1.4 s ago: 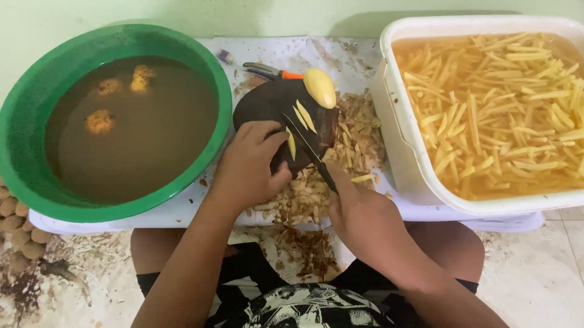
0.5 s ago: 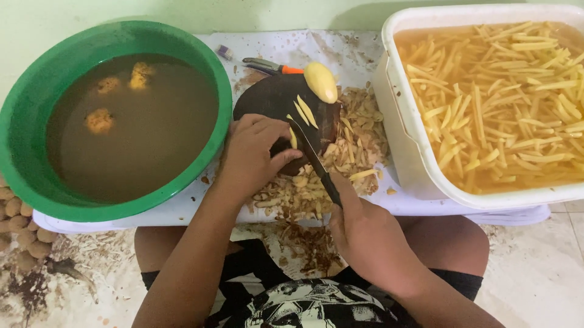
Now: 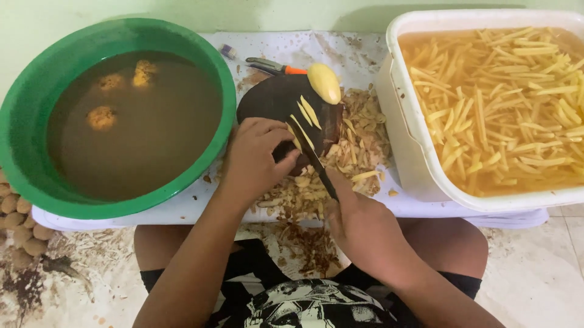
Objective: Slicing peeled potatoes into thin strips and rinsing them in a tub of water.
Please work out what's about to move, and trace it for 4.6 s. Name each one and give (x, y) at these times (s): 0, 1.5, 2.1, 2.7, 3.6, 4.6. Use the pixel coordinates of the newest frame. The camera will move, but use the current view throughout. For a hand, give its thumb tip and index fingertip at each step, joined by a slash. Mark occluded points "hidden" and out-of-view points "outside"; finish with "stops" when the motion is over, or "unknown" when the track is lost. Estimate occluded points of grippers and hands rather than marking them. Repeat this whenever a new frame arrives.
black-handled kitchen knife: (314, 159) (336, 132) (328, 152) (350, 156) (543, 142) outside
small bunch of potato strips: (303, 126) (302, 124) (303, 124) (323, 113) hidden hidden
left hand: (293, 154)/(291, 139) (296, 147)/(288, 138) (299, 137)/(291, 124) (325, 133)/(319, 122) (475, 108)/(475, 114) (440, 100)/(465, 115)
right hand: (333, 210)/(333, 166) (355, 172)/(354, 141) (354, 179)/(340, 161) (382, 194)/(362, 168) (569, 206)/(566, 165) outside

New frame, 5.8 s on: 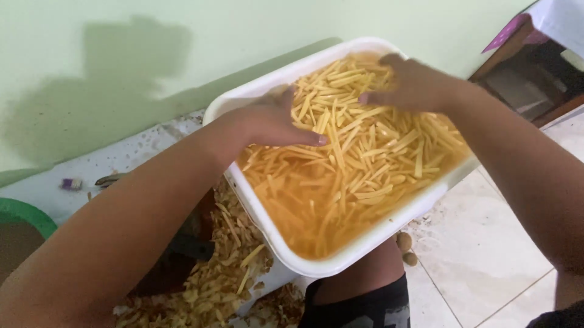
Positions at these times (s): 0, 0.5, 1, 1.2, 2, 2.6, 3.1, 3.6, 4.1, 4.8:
large handful of potato strips: (339, 96) (332, 98) (340, 79) (354, 93) (336, 134) (333, 121) (324, 138) (364, 69) (389, 44) (356, 104)
left hand: (321, 145)/(291, 89) (324, 147)/(298, 86) (317, 134)/(315, 48) (320, 137)/(346, 80) (321, 184)/(319, 112) (297, 157)/(293, 97) (335, 175)/(305, 106) (345, 118)/(354, 33) (361, 96)/(360, 2) (331, 130)/(335, 83)
right hand: (365, 105)/(382, 60) (353, 120)/(348, 100) (367, 127)/(340, 83) (395, 122)/(347, 76) (361, 168)/(339, 114) (388, 135)/(371, 90) (323, 183)/(322, 122) (367, 145)/(355, 92) (399, 125)/(381, 75) (374, 136)/(362, 109)

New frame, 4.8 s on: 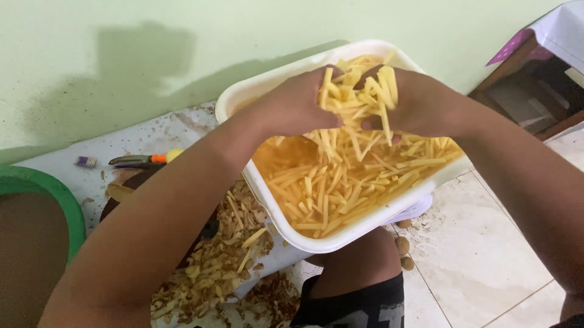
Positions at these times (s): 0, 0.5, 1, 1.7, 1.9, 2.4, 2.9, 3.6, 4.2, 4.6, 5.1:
black-handled kitchen knife: (211, 227) (211, 227) (211, 227) (211, 227) (211, 227) (211, 227) (211, 227) (196, 225) (185, 239) (189, 243) (177, 243)
whole peeled potato: (173, 155) (173, 155) (173, 155) (173, 155) (173, 155) (173, 155) (195, 176) (140, 229) (151, 220) (148, 227) (154, 224)
large handful of potato strips: (358, 100) (357, 76) (363, 96) (366, 120) (333, 123) stops
left hand: (332, 123)/(338, 80) (327, 94)/(326, 79) (334, 104)/(333, 86) (329, 121)/(340, 108) (334, 131)/(344, 103) (192, 153)/(202, 147) (182, 189)/(200, 175) (132, 238)/(140, 227) (162, 240)/(134, 214) (157, 246)/(137, 220) (162, 246)/(143, 218)
right hand: (373, 131)/(362, 105) (383, 101)/(376, 73) (389, 116)/(375, 83) (399, 112)/(395, 105) (402, 107)/(395, 101) (398, 176)/(376, 136) (204, 253)/(188, 237) (229, 267)/(227, 233) (218, 283)/(204, 246) (224, 289)/(210, 253) (216, 291)/(196, 253)

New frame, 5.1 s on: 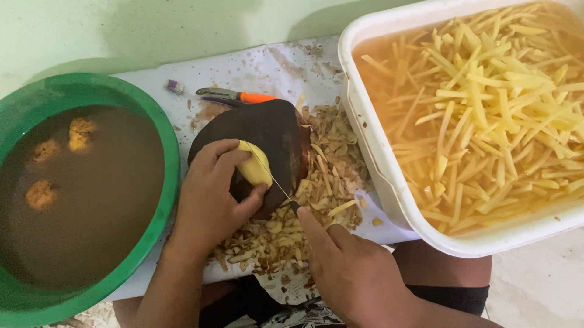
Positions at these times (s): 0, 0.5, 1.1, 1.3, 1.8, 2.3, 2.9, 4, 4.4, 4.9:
black-handled kitchen knife: (284, 191) (283, 190) (282, 187) (283, 187) (283, 187) (272, 178) (294, 203) (284, 199) (278, 192) (273, 186)
left hand: (261, 189)/(247, 156) (261, 190)/(251, 149) (262, 188)/(253, 149) (262, 189)/(252, 149) (262, 189)/(252, 150) (259, 189)/(259, 147) (261, 187)/(262, 153) (258, 188)/(241, 148) (260, 190)/(238, 143) (254, 194)/(257, 155)
right hand: (316, 250)/(304, 207) (319, 255)/(307, 208) (316, 254)/(304, 208) (317, 254)/(306, 208) (318, 255)/(305, 208) (307, 235)/(289, 191) (340, 283)/(325, 231) (324, 269)/(311, 222) (312, 257)/(302, 210) (306, 242)/(288, 196)

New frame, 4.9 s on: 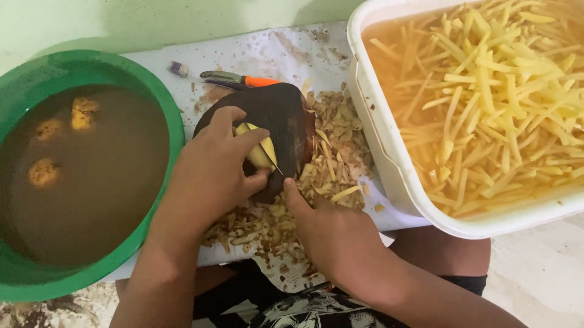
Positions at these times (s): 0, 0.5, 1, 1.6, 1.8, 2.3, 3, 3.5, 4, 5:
black-handled kitchen knife: (276, 168) (275, 164) (282, 177) (294, 196) (295, 194) (302, 190) (283, 183) (281, 183) stops
left hand: (258, 175)/(262, 136) (260, 175)/(263, 135) (259, 171)/(262, 137) (256, 172)/(262, 140) (258, 172)/(262, 137) (257, 171)/(248, 129) (253, 172)/(237, 139) (253, 174)/(239, 145) (252, 174)/(241, 144) (249, 176)/(254, 140)
right hand: (308, 224)/(292, 178) (308, 220)/(288, 172) (308, 232)/(300, 186) (333, 270)/(325, 222) (335, 265)/(327, 222) (336, 262)/(331, 216) (319, 252)/(312, 207) (317, 243)/(305, 206) (312, 248)/(300, 201) (310, 246)/(300, 198)

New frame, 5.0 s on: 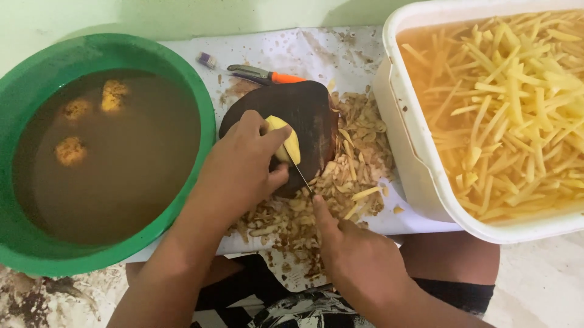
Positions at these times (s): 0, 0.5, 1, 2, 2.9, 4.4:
black-handled kitchen knife: (303, 179) (331, 202) (304, 183) (302, 180) (291, 165) (334, 177)
left hand: (278, 169)/(287, 134) (279, 169)/(271, 132) (279, 171)/(266, 144) (276, 164)/(268, 143) (270, 162)/(278, 137) (271, 166)/(270, 127)
right hand: (331, 242)/(325, 194) (364, 268)/(360, 225) (335, 252)/(330, 205) (331, 249)/(325, 201) (310, 224)/(303, 175) (356, 236)/(358, 191)

